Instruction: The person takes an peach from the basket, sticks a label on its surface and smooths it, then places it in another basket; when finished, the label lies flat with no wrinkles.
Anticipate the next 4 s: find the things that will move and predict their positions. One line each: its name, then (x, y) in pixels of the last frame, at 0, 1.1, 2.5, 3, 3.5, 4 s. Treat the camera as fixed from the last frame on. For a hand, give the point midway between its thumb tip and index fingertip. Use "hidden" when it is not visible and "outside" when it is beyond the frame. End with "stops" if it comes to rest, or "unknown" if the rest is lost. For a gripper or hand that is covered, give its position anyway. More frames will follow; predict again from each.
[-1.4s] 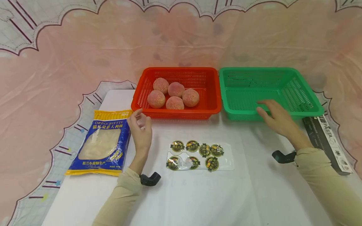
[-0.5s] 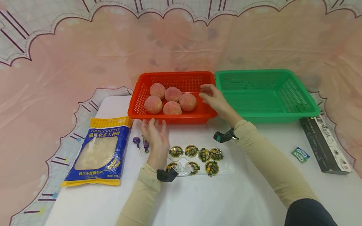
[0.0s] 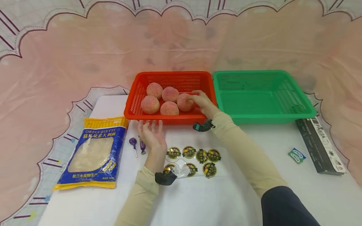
pink peach: (185, 102) (186, 100) (198, 136) stops
round black and gold sticker: (174, 153) (174, 153) (174, 153) (174, 153) (174, 152) (178, 145)
left hand: (141, 121) (142, 118) (161, 123) (171, 138) (172, 152) (177, 143)
right hand: (185, 95) (185, 92) (197, 130) (199, 127) (200, 127) (204, 130)

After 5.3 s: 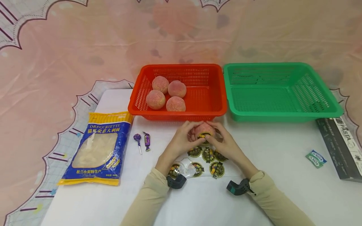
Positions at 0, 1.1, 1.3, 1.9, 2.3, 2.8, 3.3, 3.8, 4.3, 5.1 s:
pink peach: (204, 132) (205, 133) (206, 134) (204, 134) (231, 126) (247, 85) (249, 77) (246, 83) (248, 88) (243, 87)
round black and gold sticker: (205, 136) (205, 140) (206, 140) (204, 138) (229, 131) (250, 87) (253, 77) (251, 85) (249, 89) (247, 88)
left hand: (200, 132) (199, 133) (199, 133) (203, 131) (227, 121) (243, 77) (244, 70) (243, 79) (243, 75) (211, 119)
right hand: (202, 130) (205, 130) (208, 130) (284, 117) (303, 112) (301, 114) (302, 113) (301, 112) (301, 111) (301, 116)

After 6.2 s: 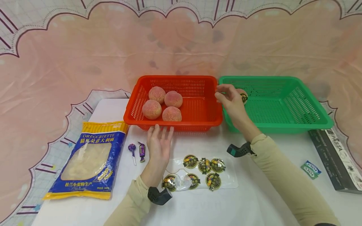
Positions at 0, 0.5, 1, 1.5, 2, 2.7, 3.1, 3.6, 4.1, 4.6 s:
pink peach: (173, 99) (173, 99) (173, 100) (173, 99) (178, 94) (200, 101) (214, 117) (215, 141) (208, 139) (209, 140)
left hand: (153, 123) (152, 123) (149, 122) (149, 122) (148, 122) (150, 122) (150, 121) (150, 121) (170, 131) (187, 160)
right hand: (213, 90) (186, 81) (173, 92) (166, 95) (173, 88) (199, 93) (215, 109) (214, 133) (206, 131) (209, 133)

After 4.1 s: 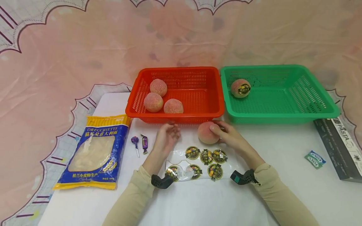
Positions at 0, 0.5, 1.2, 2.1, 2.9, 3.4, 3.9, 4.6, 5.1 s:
round black and gold sticker: (192, 153) (192, 152) (193, 150) (209, 135) (207, 135) (209, 135) (209, 139) stops
left hand: (170, 125) (188, 153) (189, 150) (203, 131) (201, 128) (203, 132) (203, 134) (200, 131) (200, 132)
right hand: (207, 125) (210, 126) (214, 129) (210, 137) (209, 130) (203, 128) (205, 127) (205, 130) (206, 133)

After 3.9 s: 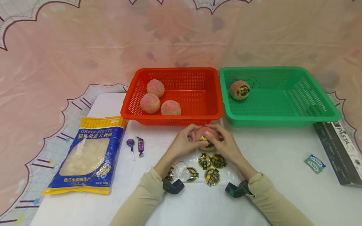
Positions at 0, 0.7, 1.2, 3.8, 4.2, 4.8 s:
pink peach: (206, 137) (206, 138) (206, 139) (267, 78) (265, 80) (265, 88)
round black and gold sticker: (207, 143) (206, 141) (207, 142) (271, 78) (270, 81) (269, 90)
left hand: (201, 136) (198, 134) (198, 134) (263, 72) (263, 78) (262, 83)

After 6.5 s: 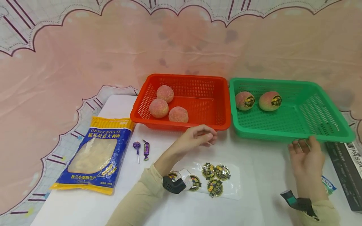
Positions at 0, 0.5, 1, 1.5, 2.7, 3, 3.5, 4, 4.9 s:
pink peach: (178, 115) (178, 115) (178, 115) (178, 115) (178, 115) (178, 115) (183, 111) (195, 111) (216, 140)
left hand: (211, 136) (181, 128) (161, 124) (153, 122) (152, 123) (152, 124) stops
right hand: (307, 136) (292, 136) (269, 117) (223, 92) (175, 113) (176, 113) (181, 106) (195, 105) (218, 135)

